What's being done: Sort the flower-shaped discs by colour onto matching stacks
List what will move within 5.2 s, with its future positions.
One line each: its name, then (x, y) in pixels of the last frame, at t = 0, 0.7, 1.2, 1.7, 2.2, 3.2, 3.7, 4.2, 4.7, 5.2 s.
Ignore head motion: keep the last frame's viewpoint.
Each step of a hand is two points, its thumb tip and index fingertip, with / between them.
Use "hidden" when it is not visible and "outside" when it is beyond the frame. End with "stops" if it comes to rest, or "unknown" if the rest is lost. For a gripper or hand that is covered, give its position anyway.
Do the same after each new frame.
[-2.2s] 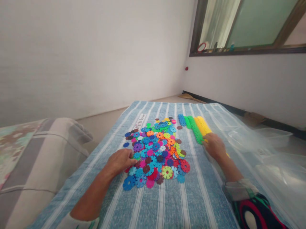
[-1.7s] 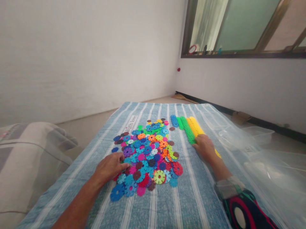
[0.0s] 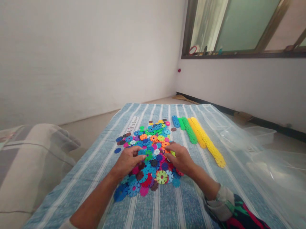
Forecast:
green flower disc: (148, 155) (195, 137) (196, 140) (195, 142) stops
small green flower disc: hidden hidden hidden hidden hidden hidden hidden (130, 142) (140, 135) (181, 126)
left hand: (147, 156)/(144, 155) (156, 153)/(153, 157) (146, 150)/(141, 155) (138, 153)/(137, 157) (137, 151)/(139, 145) (125, 147)/(128, 147) (128, 143)/(127, 144) (130, 144)/(129, 144) (138, 138)/(139, 139) (178, 129)/(180, 130)
right hand: (166, 154)/(164, 152) (194, 138)/(192, 140) (198, 139)/(197, 141) (196, 140)/(195, 141) (177, 151)/(178, 155) (178, 153)/(179, 159) (177, 152)/(178, 157) (177, 152)/(178, 157) (178, 149)/(177, 155) (182, 145)/(178, 147)

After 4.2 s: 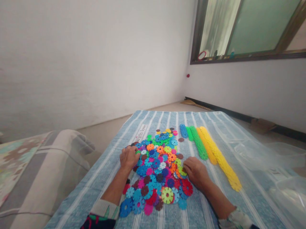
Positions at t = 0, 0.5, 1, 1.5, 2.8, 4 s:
small green flower disc: (138, 152) (148, 147) (190, 137) (191, 136) (191, 138) hidden
small green flower disc: hidden hidden hidden hidden (148, 141) (191, 136)
left hand: (138, 153)/(137, 152) (146, 148)/(147, 148) (187, 139)/(189, 140) (188, 137)/(191, 138) (146, 138)/(146, 138) (187, 137)/(188, 138)
right hand: (186, 165)/(187, 171) (187, 162)/(186, 168) (190, 158)/(187, 160) stops

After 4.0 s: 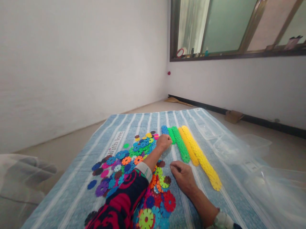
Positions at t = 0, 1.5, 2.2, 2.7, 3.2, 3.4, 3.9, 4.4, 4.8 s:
small green flower disc: (126, 146) (125, 149) (171, 140) (175, 141) (174, 142) (175, 145) stops
green flower disc: hidden hidden hidden hidden hidden hidden hidden (144, 150) (134, 150)
left hand: (170, 142)/(171, 143) (126, 149)/(125, 148) (168, 142)/(171, 139) (172, 142)/(174, 139) (170, 142)/(172, 140) (165, 142)/(167, 141) (130, 151)/(132, 151) (143, 154)/(143, 147) (136, 152)/(137, 148)
right hand: (173, 167)/(169, 170) (172, 168)/(169, 170) (175, 175)/(172, 175) stops

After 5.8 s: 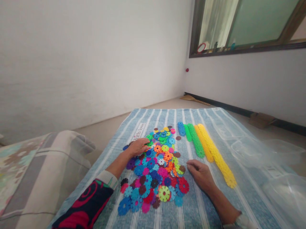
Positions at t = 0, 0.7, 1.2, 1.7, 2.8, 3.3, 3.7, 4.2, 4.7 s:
green flower disc: (149, 144) (145, 144) (146, 141) (170, 144) (202, 152) stops
left hand: (148, 147)/(150, 146) (146, 145)/(145, 146) (143, 145)/(144, 145) (168, 144)/(169, 144) (200, 150)/(201, 155) (196, 152)/(197, 154) (188, 150)/(189, 151) (146, 141)/(145, 141) (147, 141)/(145, 141)
right hand: (189, 165)/(186, 165) (189, 166)/(186, 166) (189, 165)/(186, 166) (195, 160)/(191, 158) (204, 158)/(201, 152) (202, 159)/(201, 151) (202, 159)/(201, 153) (199, 160)/(197, 156) (199, 160)/(197, 157)

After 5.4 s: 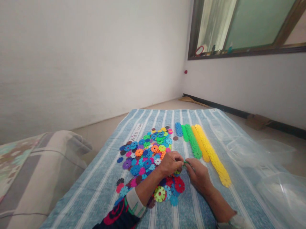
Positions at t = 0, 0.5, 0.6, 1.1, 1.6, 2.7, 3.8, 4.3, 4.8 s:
green flower disc: (184, 162) (198, 155) (198, 155) (199, 155) (198, 156) (196, 154) hidden hidden hidden
green flower disc: hidden hidden hidden (158, 141) (158, 140) (156, 137) (199, 155) (198, 157) (197, 157)
left hand: (181, 165)/(184, 167) (160, 143)/(161, 146) (155, 142)/(156, 144) (154, 140)/(154, 142) (157, 142)/(156, 142) (154, 139)/(155, 139) (166, 145)/(166, 148) (155, 141)/(157, 143) (160, 144)/(160, 142)
right hand: (187, 165)/(184, 163) (202, 156)/(199, 155) (201, 156)/(199, 155) (202, 156)/(200, 153) (200, 156)/(198, 155) (197, 157)/(195, 155) (203, 155)/(200, 156) (200, 157)/(199, 156) (199, 157)/(198, 157)

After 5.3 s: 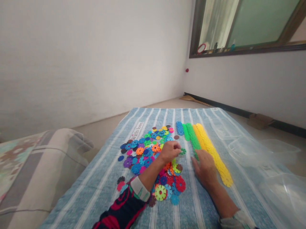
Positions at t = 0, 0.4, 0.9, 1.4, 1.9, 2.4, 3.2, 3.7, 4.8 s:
green flower disc: (182, 152) (192, 156) (200, 155) (201, 157) (201, 156) stops
left hand: (178, 151)/(180, 151) (187, 156)/(189, 158) (170, 148)/(169, 151) (170, 148)/(170, 152) (191, 157)/(193, 147) (193, 154)/(197, 148) (195, 156)/(197, 150) (194, 158)/(197, 151) (187, 159)/(188, 151)
right hand: (193, 158)/(194, 151) (197, 158)/(194, 156) (204, 155)/(202, 155) (205, 155)/(202, 152) (205, 156)/(203, 156) (203, 158)/(202, 155) stops

